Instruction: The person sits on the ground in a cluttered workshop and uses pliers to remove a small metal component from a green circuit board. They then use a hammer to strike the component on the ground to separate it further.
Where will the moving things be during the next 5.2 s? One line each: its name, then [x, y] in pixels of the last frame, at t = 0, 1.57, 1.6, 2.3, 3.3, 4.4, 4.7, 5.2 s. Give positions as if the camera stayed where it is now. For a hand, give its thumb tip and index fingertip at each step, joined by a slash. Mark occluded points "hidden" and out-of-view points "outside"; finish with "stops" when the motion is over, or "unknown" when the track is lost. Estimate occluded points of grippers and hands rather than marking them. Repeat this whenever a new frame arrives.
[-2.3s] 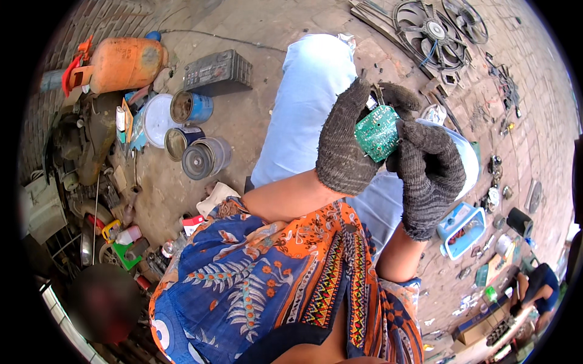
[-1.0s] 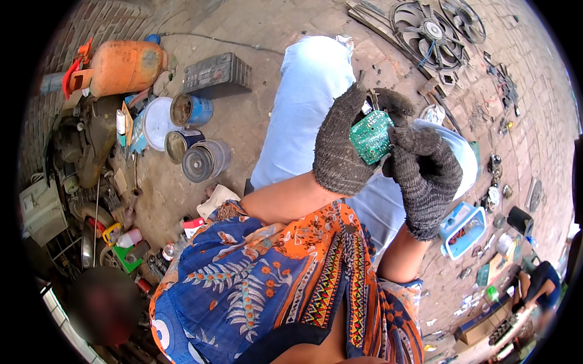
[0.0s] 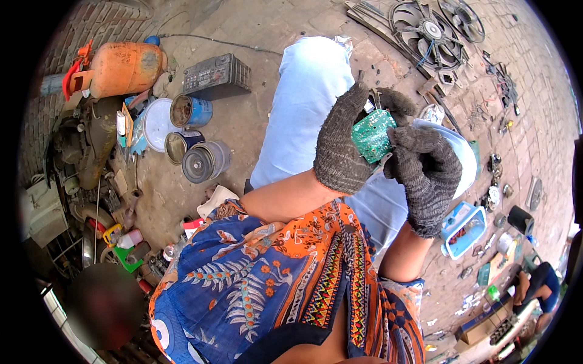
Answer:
green circuit board: [373, 136] [370, 131] [371, 129] [383, 120] [390, 118] [371, 117] [386, 127] [403, 138]
thin metal blade: hidden hidden hidden [426, 159] [411, 140] [415, 130] hidden hidden
left hand: [352, 84]/[399, 99] [358, 84]/[397, 94] [355, 83]/[396, 93] [360, 75]/[407, 86] [355, 74]/[402, 86] [360, 77]/[388, 100] [373, 106]/[383, 99] [387, 132]/[401, 111]
right hand: [397, 153]/[403, 138] [381, 218]/[393, 133] [382, 218]/[395, 134] [426, 164]/[432, 134] [417, 153]/[414, 141] [397, 154]/[413, 142] [384, 145]/[399, 134] [422, 144]/[407, 141]

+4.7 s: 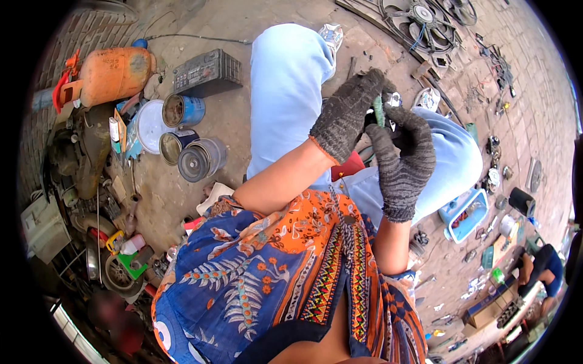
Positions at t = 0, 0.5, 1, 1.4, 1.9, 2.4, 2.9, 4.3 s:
green circuit board: [379, 111] [398, 121] [414, 123] [404, 127] [413, 118] [413, 117] [413, 116] [419, 110]
small black component with metal tab: hidden hidden hidden hidden hidden hidden [396, 124] [378, 105]
left hand: [365, 90]/[375, 83] [381, 116]/[394, 94] [384, 127]/[408, 109] [393, 126]/[404, 107] [403, 148]/[405, 99] [393, 138]/[398, 95] [389, 141]/[395, 98] [371, 105]/[373, 100]
right hand: [378, 130]/[393, 117] [419, 127]/[403, 125] [410, 128]/[408, 117] [416, 126]/[414, 112] [415, 136]/[426, 114] [429, 139]/[435, 110] [418, 129]/[433, 104] [431, 122]/[430, 114]

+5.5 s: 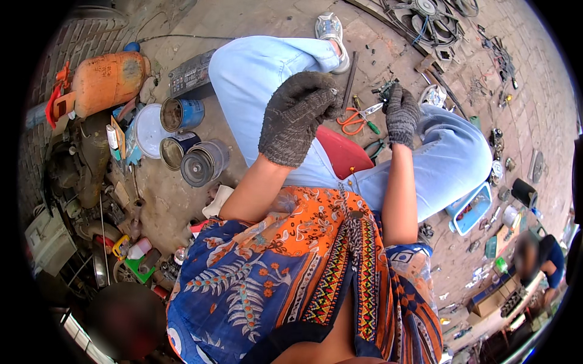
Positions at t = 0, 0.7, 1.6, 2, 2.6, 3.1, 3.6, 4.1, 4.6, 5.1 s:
green circuit board: [387, 93] [412, 91] stops
small black component with metal tab: [334, 92] hidden [388, 132] [376, 132] [373, 129] [374, 132] [377, 133] [367, 128] [376, 130] [373, 127]
thin metal blade: hidden [402, 119] hidden hidden [389, 136] [389, 131] [390, 133] [380, 130] [387, 131] [385, 128]
left hand: [324, 95]/[326, 83] [362, 127]/[351, 89] [374, 150]/[379, 123] [371, 149]/[362, 97] [369, 146]/[355, 89] [366, 147]/[357, 91] [373, 146]/[361, 91] [355, 139]/[349, 88] [368, 141]/[355, 90] [368, 138]/[355, 85]
right hand: [394, 86]/[397, 90] [391, 137]/[411, 120] [400, 134]/[405, 123] [389, 135]/[400, 120] [394, 144]/[402, 132] [384, 143]/[399, 130] [388, 147]/[404, 134] [378, 146]/[394, 131] [384, 146]/[397, 134] [383, 142]/[396, 133]

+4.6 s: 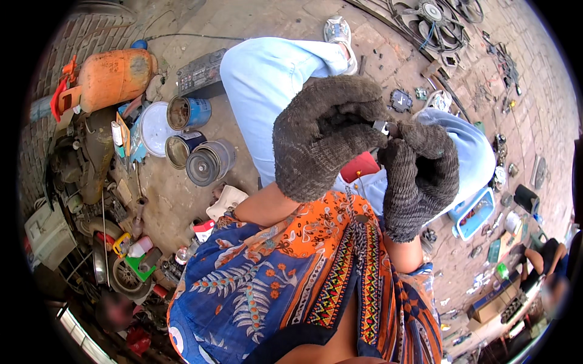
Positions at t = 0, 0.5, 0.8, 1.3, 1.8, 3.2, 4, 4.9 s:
small black component with metal tab: [382, 127] [379, 124] [375, 126] [380, 133] [384, 137] [374, 116] [390, 125] hidden
thin metal blade: [393, 129] [390, 126] [388, 127] [393, 136] [399, 142] [400, 121] [400, 124] hidden
left hand: [374, 138]/[362, 88] [374, 135]/[362, 83] [367, 135]/[352, 83] [375, 144]/[364, 94] [375, 147]/[366, 95] [362, 115]/[371, 91] [376, 134]/[377, 109] [366, 138]/[373, 124]
right hand: [390, 144]/[402, 132] [388, 140]/[401, 130] [383, 140]/[396, 132] [393, 152]/[405, 140] [390, 152]/[407, 144] [402, 135]/[421, 121] [394, 137]/[408, 119] [404, 140]/[405, 122]

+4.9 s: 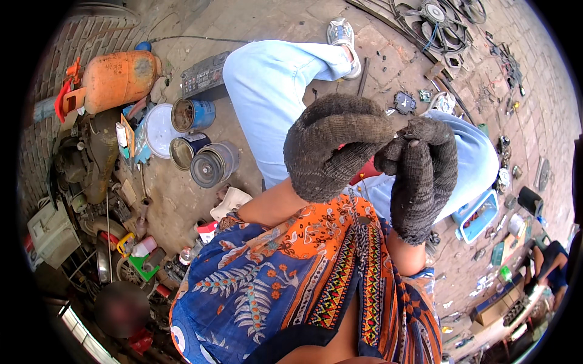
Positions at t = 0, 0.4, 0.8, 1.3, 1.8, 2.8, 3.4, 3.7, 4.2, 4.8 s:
small black component with metal tab: hidden hidden [402, 139] [398, 139] [394, 132] [390, 121] [398, 128] [399, 130] [399, 133] [405, 136]
thin metal blade: hidden hidden [411, 138] hidden hidden [401, 118] [409, 128] [408, 130] [407, 132] [412, 131]
left hand: [376, 146]/[384, 133] [392, 165]/[399, 146] [392, 147]/[395, 112] [389, 148]/[392, 115] [384, 139]/[392, 120] [384, 134]/[384, 116] [385, 136]/[393, 116] [384, 153]/[396, 121] [383, 141]/[396, 121] [391, 143]/[397, 123]
right hand: [413, 149]/[414, 130] [412, 152]/[425, 134] [413, 148]/[422, 134] [410, 142]/[418, 128] [404, 146]/[413, 134] [402, 136]/[408, 120] [399, 143]/[419, 133] [392, 148]/[409, 138] [391, 150]/[411, 141] [399, 149]/[417, 142]

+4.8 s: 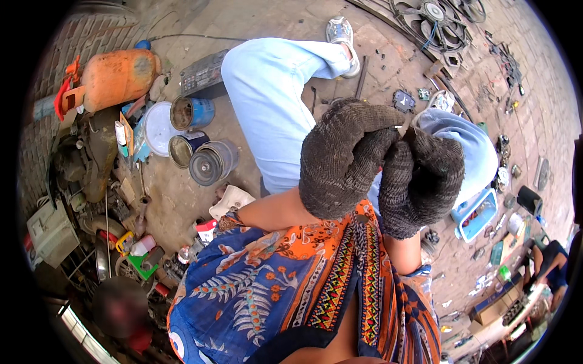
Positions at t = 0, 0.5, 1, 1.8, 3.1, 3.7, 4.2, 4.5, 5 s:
small black component with metal tab: [400, 130] hidden hidden [391, 126] [392, 132] [390, 134] [396, 149] [395, 150] [386, 149]
thin metal blade: [407, 126] hidden hidden hidden hidden [400, 132] [409, 139] [408, 140] [398, 143]
left hand: [386, 137]/[392, 117] [384, 136]/[391, 118] [379, 129]/[386, 112] [384, 133]/[386, 115] [380, 138]/[385, 123] [379, 139]/[386, 121] [381, 154]/[394, 132] [379, 154]/[395, 134] [382, 156]/[390, 137]
right hand: [395, 143]/[413, 137] [381, 143]/[401, 130] [382, 139]/[399, 123] [391, 138]/[407, 131] [406, 136]/[424, 125] [386, 154]/[401, 144] [392, 161]/[413, 145] [395, 161]/[419, 143] [389, 163]/[408, 147]

